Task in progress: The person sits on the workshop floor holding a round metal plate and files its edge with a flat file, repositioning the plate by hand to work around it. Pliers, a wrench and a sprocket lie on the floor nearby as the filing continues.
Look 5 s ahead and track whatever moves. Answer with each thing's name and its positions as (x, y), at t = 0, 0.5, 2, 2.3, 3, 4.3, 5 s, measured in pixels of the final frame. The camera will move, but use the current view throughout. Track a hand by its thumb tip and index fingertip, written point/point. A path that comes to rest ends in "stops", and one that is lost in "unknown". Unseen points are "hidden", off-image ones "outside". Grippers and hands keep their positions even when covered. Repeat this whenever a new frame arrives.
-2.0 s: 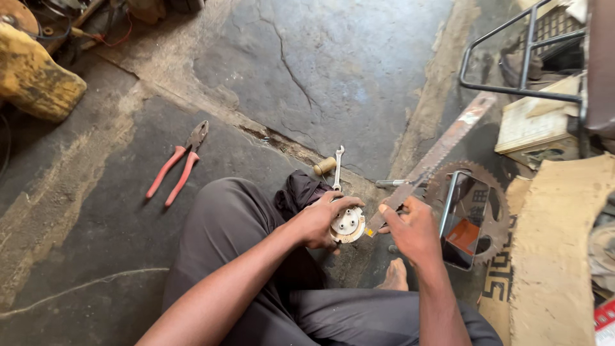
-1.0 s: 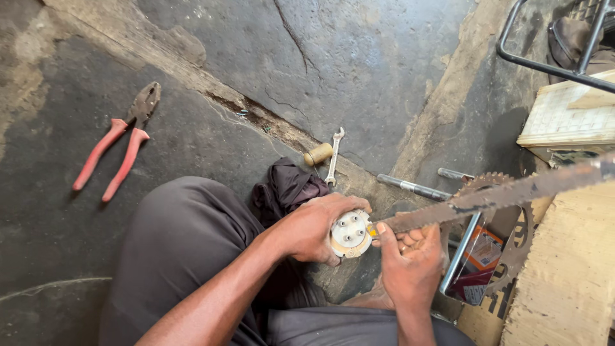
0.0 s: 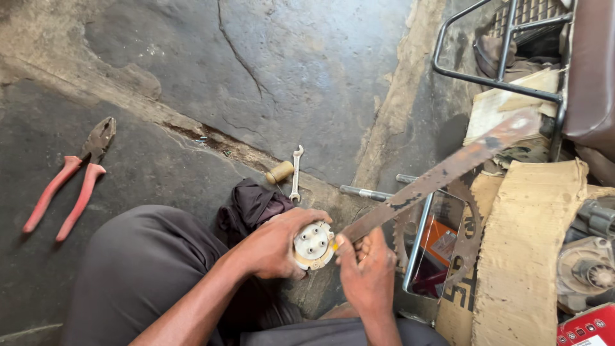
round metal plate with holes: (313, 244) (317, 244) (327, 247) (324, 245) (313, 231) (316, 237) (312, 234)
long rusty saw blade (flat file): (437, 177) (419, 171) (430, 169) (422, 167) (415, 145) (434, 178) (432, 180)
left hand: (303, 278)/(325, 218) (306, 278)/(329, 217) (313, 277)/(338, 221) (310, 278)/(335, 221) (302, 265)/(323, 203) (305, 269)/(326, 209) (302, 267)/(320, 204)
right hand: (341, 242)/(351, 239) (343, 242)/(352, 242) (356, 242)/(366, 248) (350, 243)/(362, 250) (338, 222)/(344, 225) (342, 231)/(350, 236) (339, 233)/(345, 235)

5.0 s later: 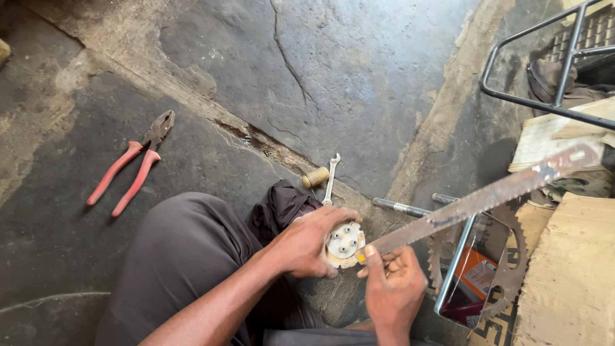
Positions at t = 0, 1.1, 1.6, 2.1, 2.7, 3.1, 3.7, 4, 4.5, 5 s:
round metal plate with holes: (344, 243) (347, 246) (348, 250) (336, 244) (333, 252) (337, 254) (332, 249) (332, 250) (334, 245) (335, 245)
long rusty saw blade (flat file): (477, 203) (489, 179) (468, 166) (480, 240) (456, 258) (468, 217) (460, 216) (474, 199) (461, 187) (456, 178)
left hand: (331, 275)/(355, 215) (332, 279)/(358, 220) (334, 280)/(360, 225) (322, 278)/(346, 217) (324, 282)/(342, 223) (323, 282)/(350, 222) (321, 278)/(345, 221) (324, 278)/(346, 221) stops
right hand: (371, 246)/(377, 249) (375, 242)/(386, 255) (373, 248)/(385, 256) (399, 279)/(405, 271) (378, 285)/(388, 281) (374, 253)/(379, 255) (371, 256)/(376, 251) (362, 250)/(366, 247) (363, 242)/(368, 251) (367, 244)/(371, 231)

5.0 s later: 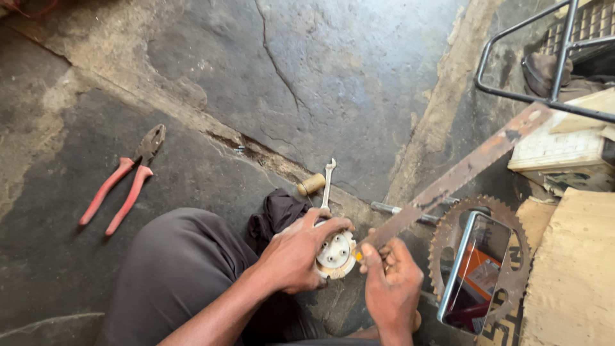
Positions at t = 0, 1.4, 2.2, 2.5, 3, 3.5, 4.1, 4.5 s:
round metal plate with holes: (333, 253) (329, 265) (332, 247) (325, 237) (328, 224) (335, 225) (346, 256) (343, 261)
long rusty saw blade (flat file): (454, 179) (455, 236) (431, 178) (402, 168) (468, 178) (508, 187) (457, 180) (449, 183)
left hand: (325, 284)/(348, 226) (306, 287)/(342, 237) (320, 277)/(342, 219) (326, 265)/(342, 209) (331, 266)/(339, 191) (348, 266)/(342, 193) (344, 282)/(354, 230) (344, 288)/(353, 232)
right hand: (366, 249)/(370, 235) (385, 280)/(387, 276) (354, 247)/(362, 243) (341, 233)/(348, 229) (369, 226)/(374, 228) (388, 232)/(392, 228) (371, 246)/(377, 244) (367, 260)/(377, 256)

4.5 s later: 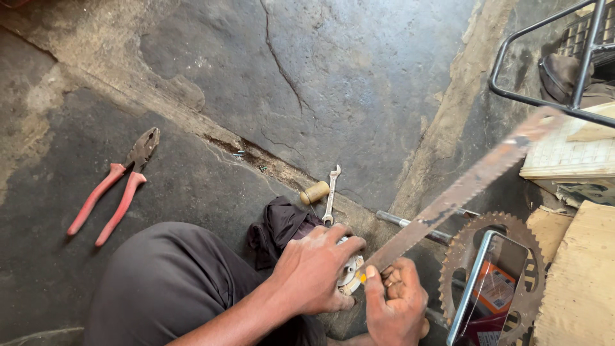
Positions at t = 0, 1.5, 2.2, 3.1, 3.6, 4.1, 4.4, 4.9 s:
round metal plate with holes: (348, 273) (346, 272) (347, 263) (349, 260) (350, 261) (350, 258) (350, 258) (337, 274)
long rusty saw blade (flat file): (461, 192) (476, 191) (491, 199) (499, 229) (482, 215) (482, 232) (472, 252) (479, 287)
left hand: (348, 301)/(359, 242) (342, 304)/(365, 249) (347, 295)/(362, 241) (349, 289)/(363, 240) (348, 292)/(362, 241) (349, 290)/(361, 238) (348, 293)/(361, 240) (333, 314)/(350, 252)
right hand: (372, 270)/(383, 265) (373, 262)/(385, 263) (374, 260)/(386, 263) (373, 256)/(380, 259) (374, 256)/(380, 257) (376, 258)/(381, 255) (382, 259)/(385, 255) (396, 281)/(404, 275)

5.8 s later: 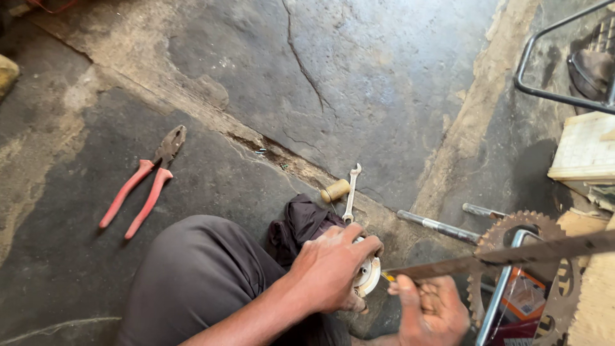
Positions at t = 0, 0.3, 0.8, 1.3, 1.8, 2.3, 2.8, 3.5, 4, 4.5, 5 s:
round metal plate with holes: (365, 272) (368, 272) (369, 265) (377, 269) (379, 272) (380, 270) (380, 270) (384, 271) stops
long rusty saw blade (flat file): (504, 258) (511, 194) (478, 181) (477, 181) (532, 197) (539, 197) (533, 192) (520, 195) (474, 181) (484, 173) (445, 164)
left hand: (357, 310)/(375, 248) (359, 307)/(378, 245) (367, 300)/(379, 241) (380, 300)/(380, 245) (386, 304)/(383, 248) (385, 305)/(382, 245) (385, 304)/(382, 244) (393, 284)/(384, 248) (398, 294)/(386, 249) (392, 302)/(385, 249) (392, 299)/(384, 246)
right hand: (405, 280)/(413, 273) (392, 273)/(404, 273) (390, 268)/(403, 261) (398, 267)/(411, 264) (404, 266)/(415, 267) (405, 264)/(418, 263) (405, 265)/(418, 261) (402, 268)/(416, 271) (405, 275)/(416, 269) (414, 267)/(424, 260) (407, 265)/(415, 256)

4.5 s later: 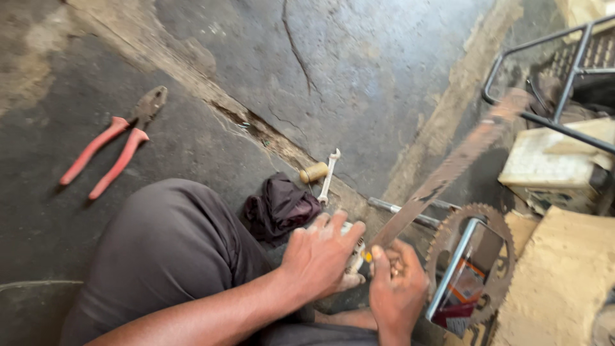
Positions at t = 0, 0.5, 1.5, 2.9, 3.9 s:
round metal plate with holes: (354, 255) (353, 253) (354, 252) (333, 241) (330, 236)
long rusty saw blade (flat file): (449, 171) (418, 158) (492, 202) (477, 225) (474, 263)
left hand: (356, 282)/(355, 232) (357, 279)/(355, 229) (359, 288)/(358, 230) (327, 272)/(347, 221) (329, 259)/(345, 214)
right hand: (378, 253)/(388, 247) (373, 249)/(381, 241) (407, 261)/(416, 256) (354, 248)/(363, 251) (347, 244)/(355, 252)

